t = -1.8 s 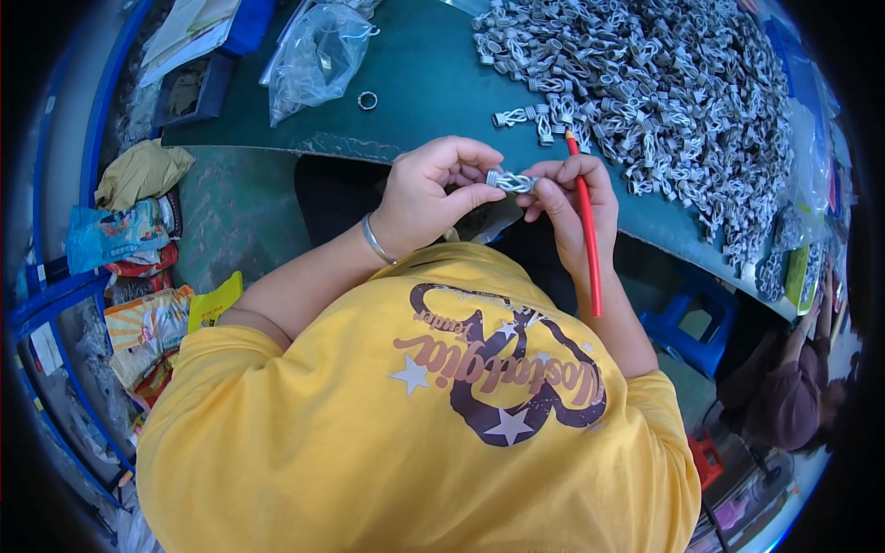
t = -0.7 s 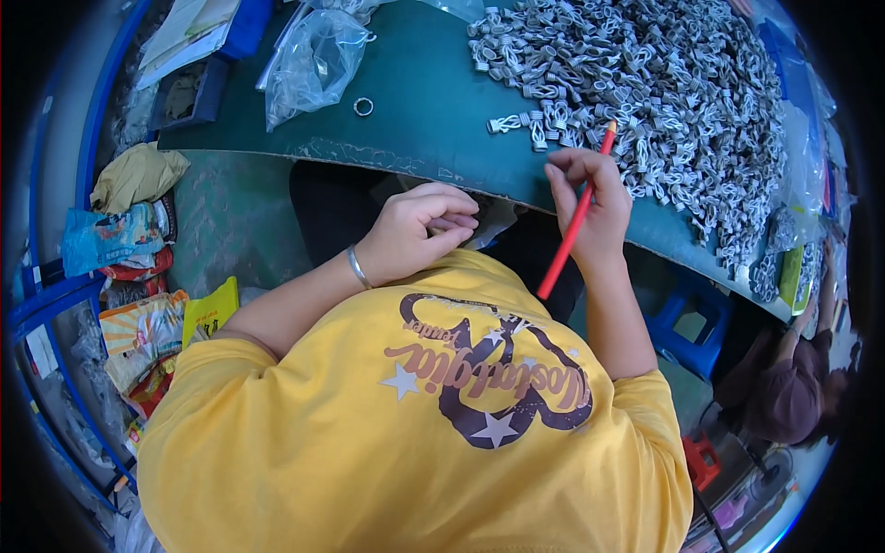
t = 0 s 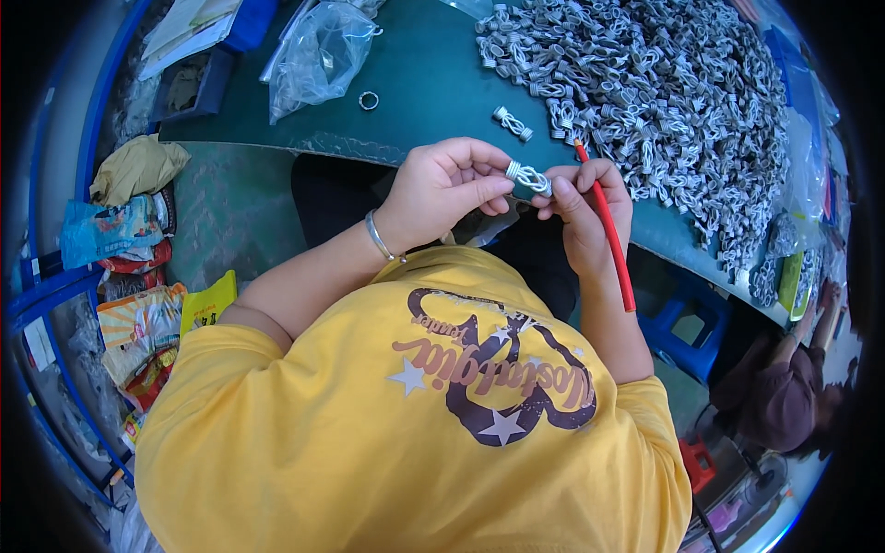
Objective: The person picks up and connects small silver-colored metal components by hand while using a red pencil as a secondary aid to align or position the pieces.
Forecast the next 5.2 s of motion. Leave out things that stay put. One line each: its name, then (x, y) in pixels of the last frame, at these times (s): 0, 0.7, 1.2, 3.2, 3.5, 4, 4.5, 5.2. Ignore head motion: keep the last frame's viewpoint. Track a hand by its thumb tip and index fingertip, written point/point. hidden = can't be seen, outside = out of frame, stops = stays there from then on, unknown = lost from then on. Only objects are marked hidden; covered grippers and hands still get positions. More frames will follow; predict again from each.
red pencil: (610, 225) (603, 237) (574, 209) (594, 219) (573, 153) (573, 196) (578, 212) (584, 227)
small silver knot-shaped component: (528, 178) (526, 189) (477, 215) hidden hidden hidden hidden hidden
small silver knot-shaped component: (513, 123) (513, 123) (513, 123) (481, 206) hidden hidden hidden hidden
small silver knot-shaped component: hidden hidden hidden hidden hidden (528, 152) (509, 169) (520, 184)
left hand: (503, 182)/(509, 162) (501, 197)/(508, 176) (460, 217)/(468, 199) (467, 224)/(473, 214) (476, 216)/(486, 207) (483, 186)/(485, 143) (500, 175)/(505, 151) (500, 197)/(505, 168)
right hand: (558, 179)/(579, 182) (544, 203)/(594, 194) (537, 172)/(561, 171) (563, 178)/(586, 189) (562, 129)/(577, 127) (547, 151)/(569, 164) (546, 165)/(563, 171) (532, 197)/(573, 190)

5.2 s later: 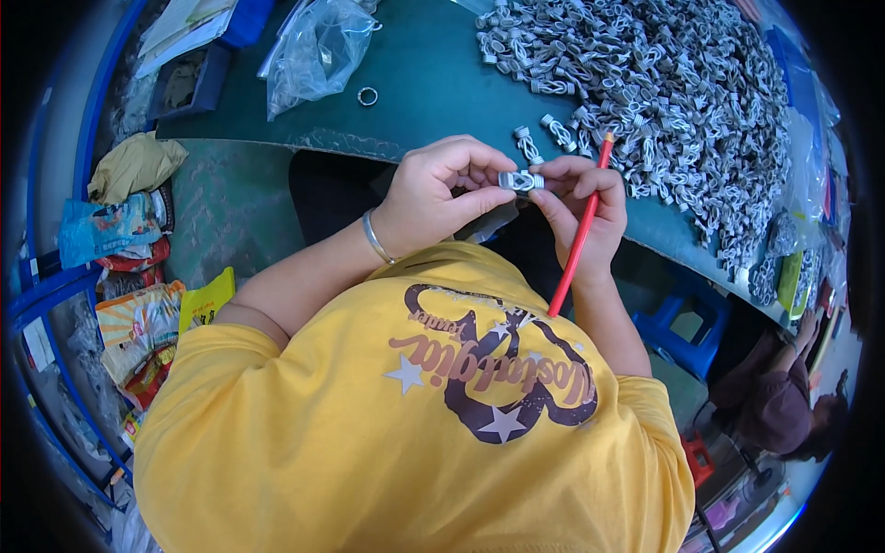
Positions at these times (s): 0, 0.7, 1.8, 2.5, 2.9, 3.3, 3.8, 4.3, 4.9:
red pencil: (585, 225) (571, 203) (586, 233) (578, 183) (578, 221) (577, 223) (570, 242) (598, 196) (588, 227)
small silver knot-shaped component: (521, 181) (479, 207) hidden hidden hidden hidden hidden hidden hidden
small silver knot-shaped component: (527, 145) (529, 148) (521, 196) hidden hidden hidden hidden hidden hidden
small silver knot-shaped component: (559, 133) (559, 133) (559, 133) (549, 137) (516, 178) (514, 184) (500, 208) hidden hidden
small silver knot-shaped component: hidden hidden hidden hidden hidden hidden hidden (582, 143) (524, 192)
left hand: (501, 194)/(506, 165) (462, 218)/(468, 199) (493, 207)/(502, 184) (475, 207)/(492, 188) (496, 182)/(504, 160) (490, 195)/(500, 174) (477, 213)/(484, 196) (467, 225)/(483, 202) (505, 200)/(510, 174)
right hand: (533, 194)/(574, 188) (544, 177)/(571, 179) (535, 209)/(580, 201) (561, 158)/(579, 159) (540, 189)/(568, 189) (533, 199)/(573, 193) (534, 210)/(575, 207) (585, 163)/(602, 169) (549, 192)/(572, 196)

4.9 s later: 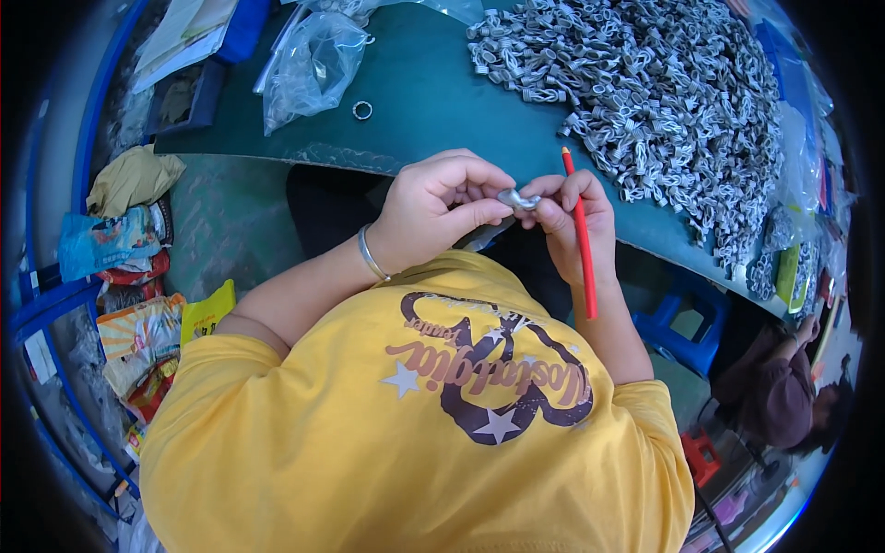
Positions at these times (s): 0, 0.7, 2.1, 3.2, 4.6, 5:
red pencil: (582, 232) (562, 230) (571, 200) (571, 227) (564, 242) (564, 241)
small silver knot-shaped component: (519, 200) (478, 225) hidden hidden hidden hidden
left hand: (499, 209)/(504, 183) (457, 236)/(460, 218) (506, 145)/(509, 110) (515, 202)/(524, 173) (489, 206)/(490, 186) (493, 213)/(493, 179)
right hand: (543, 199)/(566, 202) (518, 211)/(562, 210) (549, 175)/(574, 177) (543, 198)/(571, 198) (526, 216)/(564, 215) (534, 214)/(567, 210)

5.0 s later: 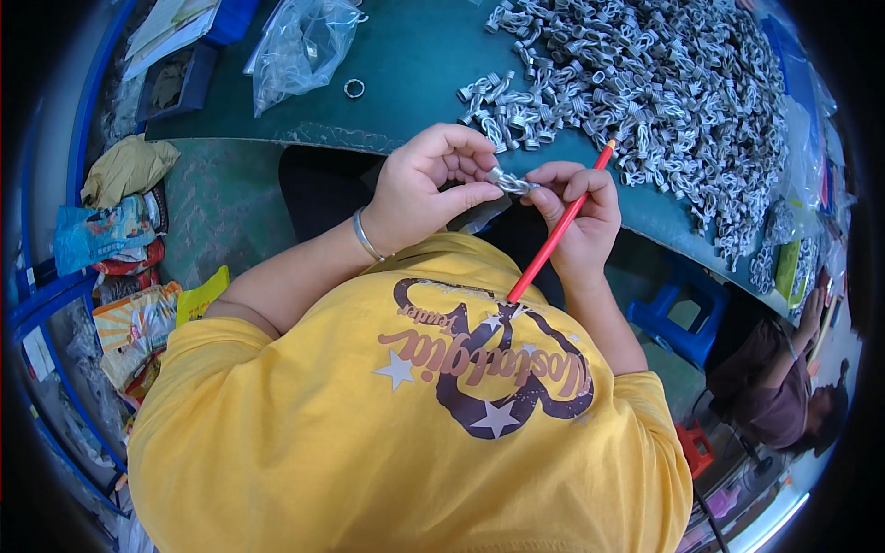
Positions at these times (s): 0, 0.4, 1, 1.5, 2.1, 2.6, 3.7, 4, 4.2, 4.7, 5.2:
red pencil: (563, 224) (565, 231) (545, 183) (574, 211) (577, 219) (537, 190) (561, 217) (548, 226) (530, 216) (552, 199) (544, 204)
small silver knot-shaped component: hidden hidden (515, 140) (518, 162) (522, 173) hidden hidden hidden hidden hidden hidden
small silver knot-shaped component: hidden hidden hidden hidden hidden hidden (508, 173) (496, 190) (477, 197) hidden hidden
small silver knot-shaped component: hidden hidden hidden hidden hidden hidden hidden hidden hidden (488, 136) (502, 170)
left hand: (489, 194)/(489, 159) (477, 198)/(480, 181) (476, 176)/(487, 149) (506, 171)/(516, 138) (496, 176)/(504, 154) (456, 202)/(466, 184) (476, 177)/(486, 155) (468, 193)/(474, 178) (462, 152)/(459, 130) (458, 136)/(471, 131) (481, 176)/(490, 143)
right hand: (531, 195)/(566, 192) (525, 205)/(567, 202) (525, 157)/(548, 160) (541, 176)/(571, 172) (528, 193)/(587, 194) (510, 169)/(536, 172) (516, 193)/(564, 187) (499, 204)/(545, 195) (493, 197)/(530, 191) (529, 161)/(548, 161) (510, 188)/(542, 181)

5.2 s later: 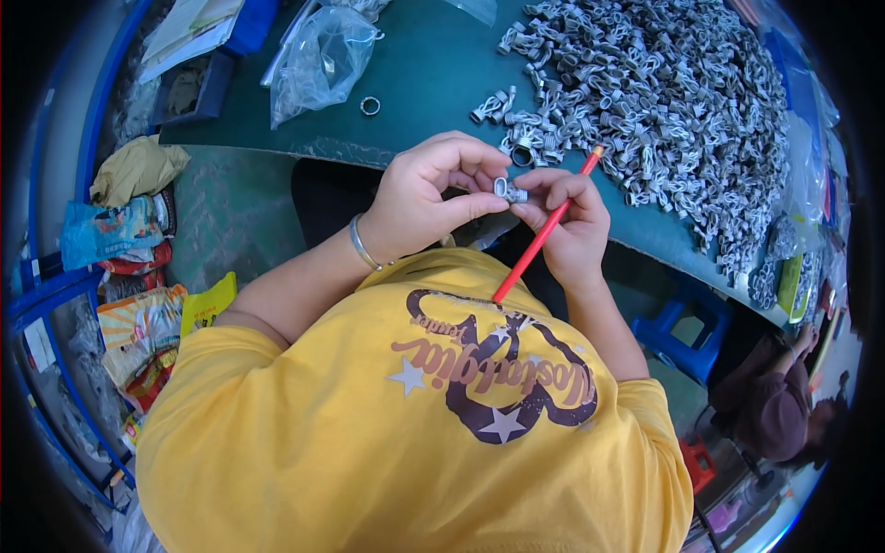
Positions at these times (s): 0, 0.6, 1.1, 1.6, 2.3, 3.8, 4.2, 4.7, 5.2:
red pencil: (550, 224) (532, 231) (530, 182) (668, 220) (671, 229) outside (661, 91) (594, 211) (594, 235)
small silver knot-shaped component: (510, 191) (489, 208) hidden hidden hidden hidden hidden hidden hidden
shiny silver shell-shaped piece: hidden hidden outside outside outside outside (643, 35) (546, 164) (543, 155)
left hand: (490, 197)/(500, 165) (461, 185)/(465, 173) (498, 160)/(499, 151) (495, 168)/(495, 160) (496, 167)/(498, 160) (488, 166)/(496, 148) (484, 142)/(482, 129) (512, 177)/(517, 145) (519, 171)/(526, 133)
right hand: (518, 208)/(549, 202) (504, 214)/(532, 211) (522, 170)/(535, 167) (666, 199)/(678, 211) (672, 210)/(682, 219) outside (616, 68)/(673, 57) (534, 196)/(601, 180) (548, 192)/(589, 213)

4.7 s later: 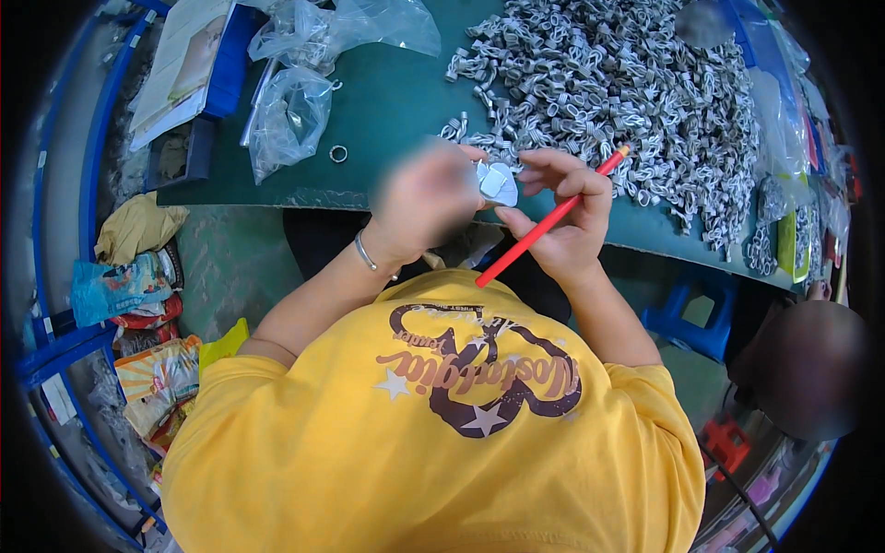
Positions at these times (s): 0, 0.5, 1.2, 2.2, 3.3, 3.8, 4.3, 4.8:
red pencil: (555, 217) (557, 240) (550, 236) (545, 215) (556, 206) (542, 182) (540, 171) (553, 160)
shiny silver shell-shaped piece: (496, 182) (490, 176) (480, 173) (479, 150) (478, 120) (489, 112) (484, 98) (489, 79)
left hand: (476, 197)/(477, 166) (479, 191)/(483, 154) (482, 202)/(475, 150) (484, 185)/(465, 139) (452, 101)/(474, 119) (451, 90)/(472, 107) (459, 84)/(464, 87) (479, 103)/(463, 71)
right hand: (496, 213)/(556, 186) (508, 206)/(547, 220) (507, 199)/(539, 209) (510, 178)/(535, 186) (526, 154)/(554, 161) (511, 139)/(533, 129) (518, 130)/(534, 118) (535, 121)/(554, 110)

